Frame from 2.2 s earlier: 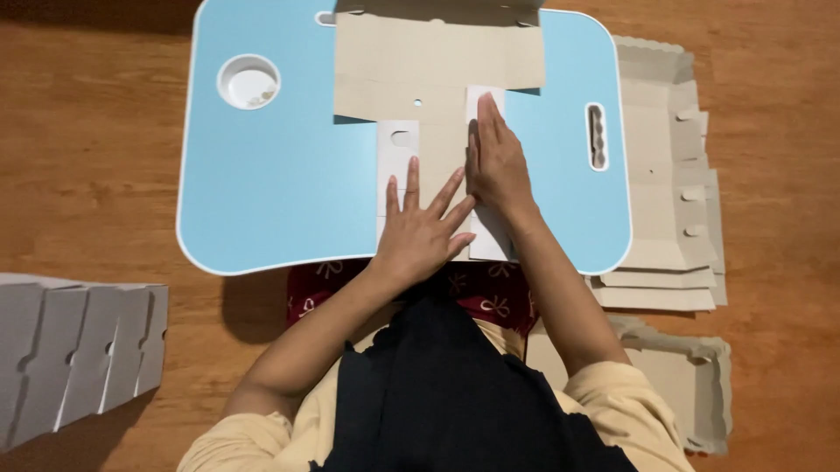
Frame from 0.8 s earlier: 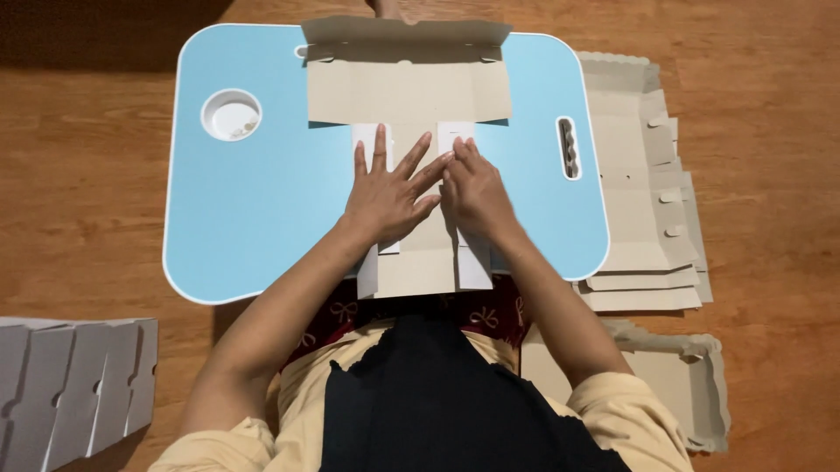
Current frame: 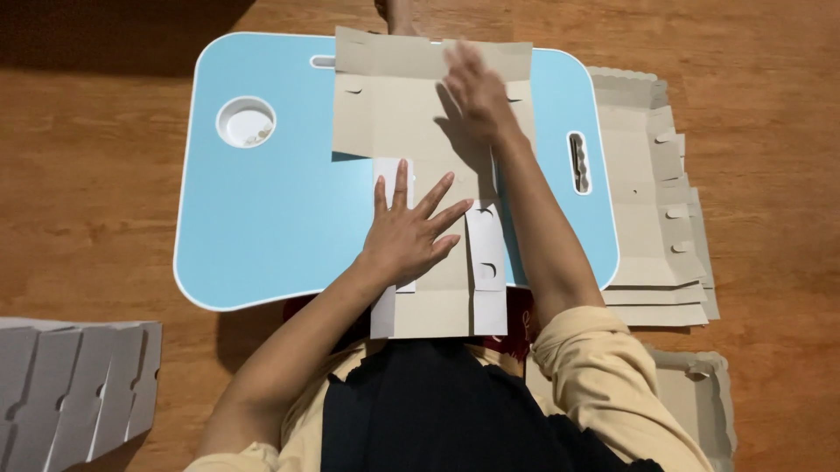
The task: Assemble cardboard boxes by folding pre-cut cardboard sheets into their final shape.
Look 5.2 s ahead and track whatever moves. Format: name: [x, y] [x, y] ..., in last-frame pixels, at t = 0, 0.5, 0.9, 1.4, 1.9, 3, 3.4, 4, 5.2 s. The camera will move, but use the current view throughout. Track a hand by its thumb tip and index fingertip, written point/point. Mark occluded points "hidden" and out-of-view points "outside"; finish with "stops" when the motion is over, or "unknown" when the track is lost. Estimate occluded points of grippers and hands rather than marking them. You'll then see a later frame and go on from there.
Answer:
left hand: [458, 238]/[469, 200] [458, 241]/[468, 201] [456, 241]/[464, 206] [320, 100]/[311, 86] [396, 125]/[409, 118] [393, 126]/[404, 94] [420, 106]/[403, 68] [407, 94]/[391, 50] [420, 235]/[402, 190]
right hand: [449, 78]/[447, 47] [522, 104]/[545, 81] [464, 126]/[461, 111] [443, 146]/[459, 113] [443, 145]/[460, 114] [438, 92]/[458, 66] [431, 95]/[462, 62] [537, 157]/[541, 121] [497, 236]/[500, 207]

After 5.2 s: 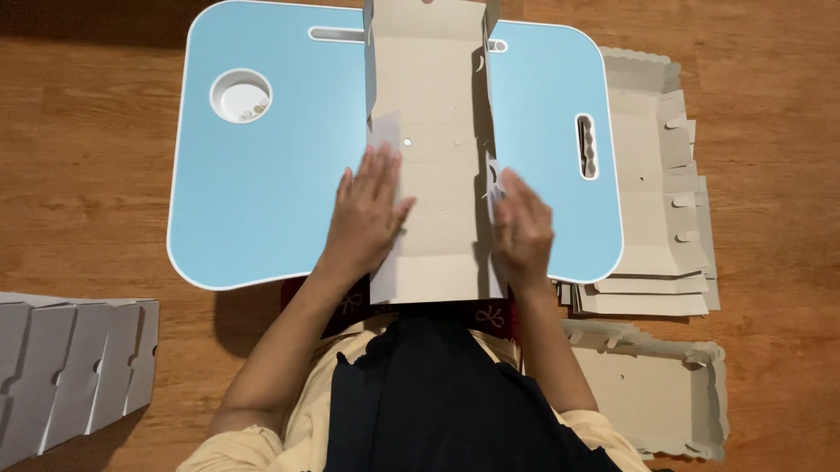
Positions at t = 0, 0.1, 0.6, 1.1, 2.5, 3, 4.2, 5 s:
pre-cut cardboard box sheet: [433, 147] [434, 144] [434, 143] [424, 134] [432, 137] [433, 138] [436, 130] [428, 129]
left hand: [416, 201]/[398, 155] [388, 174]/[372, 129] [432, 176]/[404, 126] [407, 141]/[372, 84] [395, 265]/[388, 229] [388, 244]/[384, 232] [355, 196]/[362, 168] [486, 251]/[486, 226]
right hand: [494, 204]/[499, 175] [523, 185]/[533, 147] [438, 180]/[468, 135] [503, 199]/[514, 148] [464, 268]/[476, 240] [475, 256]/[485, 237] [506, 202]/[516, 182] [499, 207]/[508, 180]

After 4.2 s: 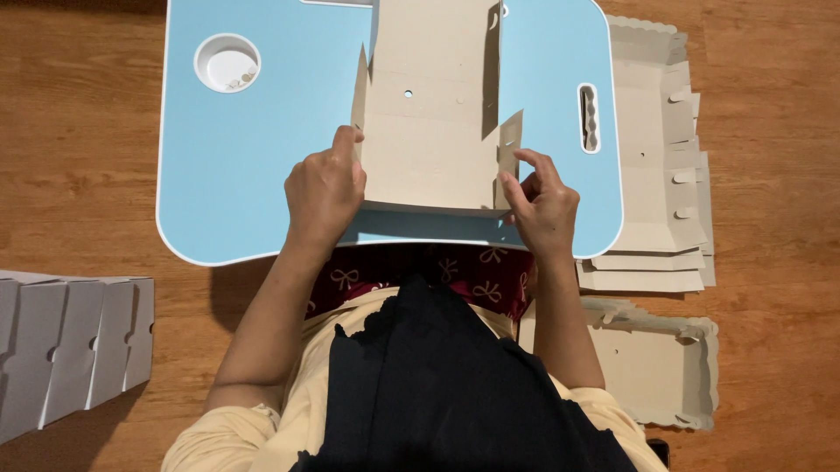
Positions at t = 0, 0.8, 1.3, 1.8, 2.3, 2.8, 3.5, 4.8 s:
pre-cut cardboard box sheet: [433, 100] [427, 98] [427, 86] [431, 77] [432, 80] [429, 79] [428, 88] [448, 81]
left hand: [349, 170]/[356, 141] [485, 227]/[486, 202] [446, 199]/[463, 165] [438, 195]/[455, 166] [440, 195]/[459, 162] [465, 195]/[491, 166] [389, 158]/[366, 152] [443, 173]/[422, 152]
right hand: [506, 176]/[517, 155] [498, 182]/[509, 154] [480, 187]/[507, 142] [478, 176]/[497, 143] [477, 175]/[491, 165] [488, 173]/[488, 172] [414, 207]/[422, 179] [479, 184]/[473, 168]

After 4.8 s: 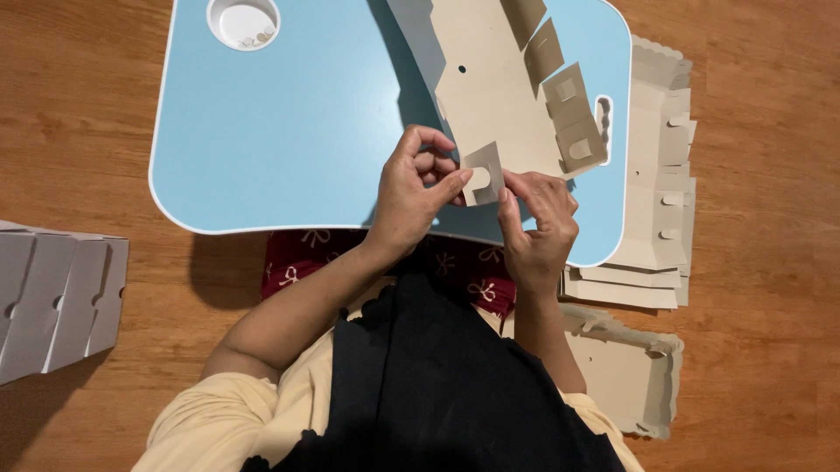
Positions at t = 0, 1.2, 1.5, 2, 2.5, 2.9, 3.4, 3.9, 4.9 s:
pre-cut cardboard box sheet: [496, 79] [490, 76] [461, 75] [479, 65] [459, 44] [465, 43] stops
left hand: [469, 171]/[449, 147] [463, 173]/[443, 156] [429, 163]/[413, 156] [428, 29]/[428, 18] outside [483, 60]/[503, 43] [485, 75]/[522, 39] [493, 80]/[522, 52] [494, 84]/[523, 58]
right hand: [504, 187]/[502, 170] [479, 193]/[472, 173] [427, 204]/[422, 184] [588, 62]/[576, 61] [544, 73]/[532, 84] [541, 76]/[539, 49] [534, 69]/[530, 49] [533, 71]/[534, 49] [531, 59]/[528, 62]

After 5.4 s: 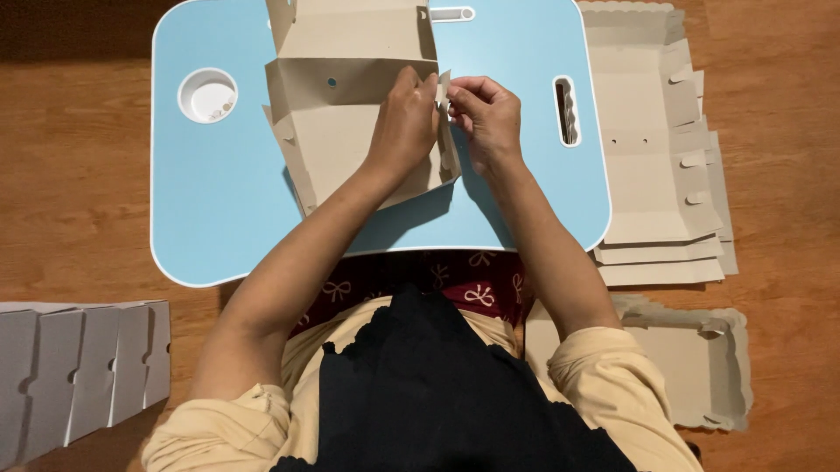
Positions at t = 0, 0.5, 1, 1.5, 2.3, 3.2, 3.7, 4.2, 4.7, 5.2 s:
pre-cut cardboard box sheet: [361, 89] [362, 92] [349, 94] [358, 108] [367, 142] [373, 152] stops
left hand: [431, 99]/[433, 98] [440, 107]/[438, 113] [254, 107]/[248, 67] [312, 165]/[300, 150] [320, 187]/[305, 161] [348, 190]/[322, 173] stops
right hand: [448, 89]/[450, 88] [442, 89]/[440, 86] [438, 98]/[437, 84] [292, 97]/[283, 65] [356, 181]/[339, 158] [361, 196]/[343, 167] [363, 195]/[347, 175] [363, 198]/[346, 179] [363, 198]/[354, 180] [366, 192]/[358, 177]

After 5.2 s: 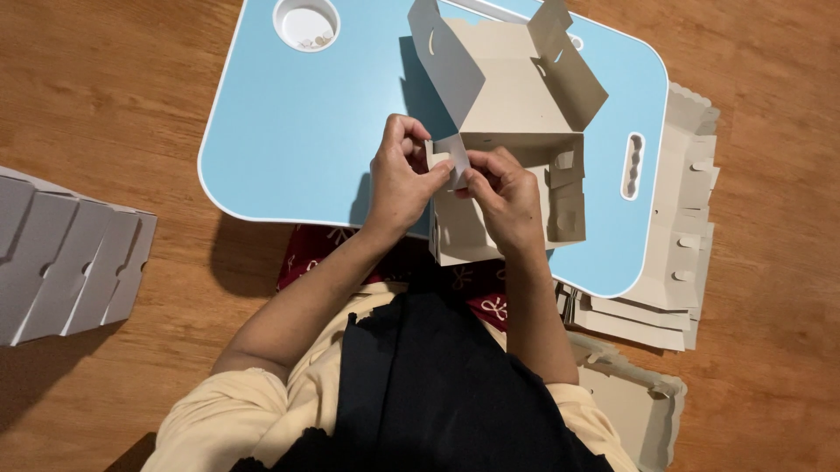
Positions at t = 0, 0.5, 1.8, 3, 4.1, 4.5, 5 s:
pre-cut cardboard box sheet: [512, 135] [509, 136] [509, 134] [508, 139] [503, 133] [511, 128] [531, 114]
left hand: [448, 166]/[424, 140] [447, 162]/[422, 139] [443, 159]/[422, 135] [433, 158]/[419, 114] [460, 29]/[466, 35] [484, 66]/[467, 10] [497, 52]/outside
right hand: [466, 172]/[460, 155] [461, 178]/[460, 154] [455, 178]/[456, 151] [646, 164]/[647, 140] [624, 61]/[592, 60] [575, 83]/[603, 51] [704, 56]/[733, 41]

